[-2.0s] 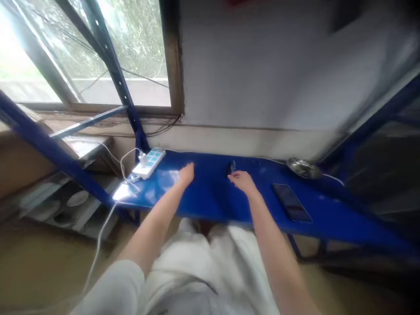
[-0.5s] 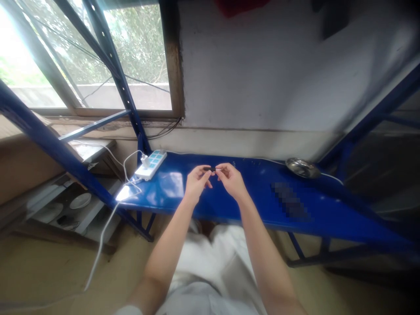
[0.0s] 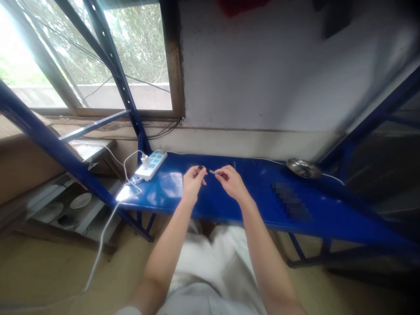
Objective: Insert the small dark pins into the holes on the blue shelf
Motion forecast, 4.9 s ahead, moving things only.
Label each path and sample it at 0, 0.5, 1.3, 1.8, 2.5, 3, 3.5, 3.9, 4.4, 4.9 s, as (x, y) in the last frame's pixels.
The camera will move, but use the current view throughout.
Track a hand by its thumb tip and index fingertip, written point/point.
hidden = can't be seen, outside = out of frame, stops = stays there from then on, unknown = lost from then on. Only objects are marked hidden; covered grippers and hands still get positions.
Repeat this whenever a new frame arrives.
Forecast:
small dark pin: (203, 169) (202, 169) (228, 177) (227, 181) (219, 172) (208, 169) (206, 171) (206, 171) (190, 170) (192, 170)
small clear tube: (213, 172) (228, 166) (235, 179) (234, 181) (232, 182) (222, 175) (214, 173) hidden hidden hidden
left hand: (207, 169)/(205, 170) (207, 169)/(204, 170) (229, 179)/(229, 179) (227, 181)/(225, 178) (222, 172)/(223, 171) (214, 169)/(214, 167) (213, 173)/(211, 172) (212, 174)/(209, 176) (191, 173)/(191, 174) (194, 172)/(193, 174)
right hand: (216, 175)/(214, 174) (228, 173)/(228, 173) (236, 183)/(235, 182) (235, 184)/(235, 184) (232, 184)/(232, 185) (223, 177)/(223, 179) (214, 175)/(215, 178) (213, 177)/(212, 177) (218, 178)/(216, 177) (219, 177)/(216, 177)

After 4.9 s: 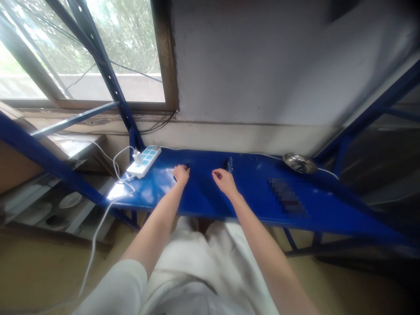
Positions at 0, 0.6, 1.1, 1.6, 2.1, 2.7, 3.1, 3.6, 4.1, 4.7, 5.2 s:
small dark pin: hidden hidden (224, 173) (220, 171) (209, 171) (205, 170) (210, 175) (199, 158) (191, 164) stops
left hand: (189, 169)/(188, 170) (213, 176)/(214, 166) (221, 176)/(225, 169) (221, 171)/(221, 170) (211, 170)/(212, 170) (209, 170)/(209, 170) (212, 176)/(212, 176) (197, 161)/(198, 162) (192, 163)/(193, 163) stops
right hand: (214, 174)/(211, 173) (235, 175)/(234, 176) (230, 177)/(232, 176) (229, 176)/(230, 176) (222, 176)/(222, 177) (218, 176)/(217, 177) stops

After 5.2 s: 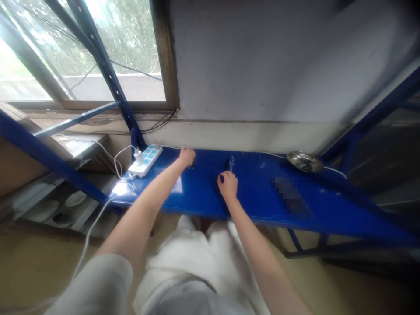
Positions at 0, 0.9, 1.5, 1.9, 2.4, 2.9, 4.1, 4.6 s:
small dark pin: hidden (227, 167) (214, 169) (208, 168) (202, 169) (198, 167) (200, 158) (197, 163)
small clear tube: hidden hidden hidden (225, 173) (218, 166) (215, 167) (231, 165) (231, 169)
left hand: (192, 162)/(193, 161) (221, 170)/(227, 166) (214, 169)/(216, 169) (211, 169)/(211, 168) (207, 169)/(205, 168) (203, 165)/(202, 163) (200, 157)/(200, 158) (197, 161)/(198, 162)
right hand: (221, 176)/(219, 176) (228, 176)/(227, 173) (225, 175)/(227, 170) (224, 174)/(224, 173) (225, 169)/(224, 169) (221, 169)/(221, 170) (233, 169)/(233, 165) (232, 172)/(230, 168)

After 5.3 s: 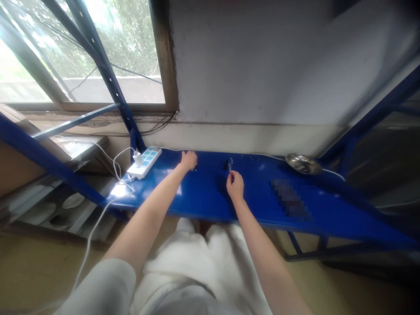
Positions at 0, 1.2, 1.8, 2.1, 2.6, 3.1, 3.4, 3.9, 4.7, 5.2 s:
small dark pin: hidden (227, 166) (220, 167) (209, 171) (206, 176) (204, 170) (204, 170) (209, 168) (201, 163) (200, 165)
small clear tube: hidden hidden hidden hidden hidden (221, 165) (221, 167) (223, 167) (230, 170) (230, 172)
left hand: (195, 164)/(196, 164) (221, 172)/(229, 164) (220, 169)/(222, 168) (212, 171)/(211, 171) (209, 175)/(208, 175) (208, 170)/(207, 169) (208, 170)/(207, 168) (216, 170)/(214, 167) (198, 163)/(200, 166) (200, 163)/(201, 165)
right hand: (230, 175)/(228, 172) (232, 176)/(229, 172) (232, 176)/(231, 171) (226, 175)/(226, 171) (225, 174)/(224, 171) (229, 167)/(227, 168) (228, 167)/(227, 169) (224, 165)/(223, 167) (232, 173)/(231, 170) (231, 175)/(229, 171)

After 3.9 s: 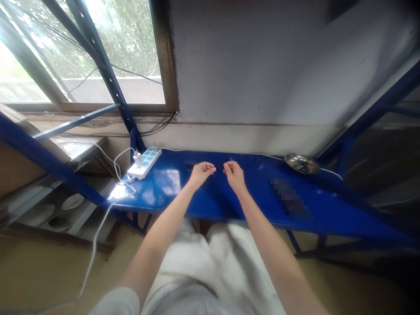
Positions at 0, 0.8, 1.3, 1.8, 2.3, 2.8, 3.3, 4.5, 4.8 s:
small dark pin: (209, 168) (201, 163) (201, 165) (201, 165) (200, 165) (200, 166) (200, 167) hidden hidden
small clear tube: (224, 167) (231, 170) (230, 172) (231, 173) (231, 173) hidden hidden hidden hidden
left hand: (216, 170)/(214, 167) (199, 163)/(201, 166) (201, 163)/(202, 165) (200, 164)/(201, 166) (200, 163)/(202, 165) (218, 161)/(222, 158) (225, 169)/(229, 158) (211, 168)/(211, 166) (210, 167)/(209, 165)
right hand: (225, 164)/(224, 167) (233, 173)/(231, 170) (231, 175)/(229, 171) (232, 175)/(230, 171) (233, 175)/(230, 171) (233, 176)/(231, 172) (234, 176)/(231, 172) (224, 171)/(225, 168) (224, 172)/(223, 172)

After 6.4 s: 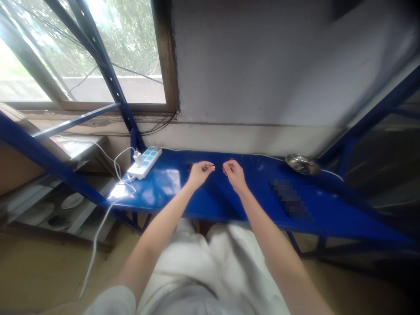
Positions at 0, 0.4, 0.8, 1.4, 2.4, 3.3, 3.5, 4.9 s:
small dark pin: (209, 167) (210, 166) (210, 159) (205, 163) stops
small dark pin: hidden hidden hidden (228, 162) (228, 162) hidden hidden (207, 176)
left hand: (215, 168)/(214, 166) (216, 168)/(216, 166) (208, 159)/(210, 159) (202, 164)/(205, 164) (204, 165)/(206, 165) (227, 168)/(231, 156) (227, 170)/(229, 156) (210, 176)/(210, 175)
right hand: (223, 163)/(224, 166) (224, 164)/(225, 167) (236, 168)/(237, 166) (233, 173)/(232, 171) (234, 174)/(233, 172) (235, 175)/(234, 172) (236, 175)/(234, 172) (225, 167)/(224, 166)

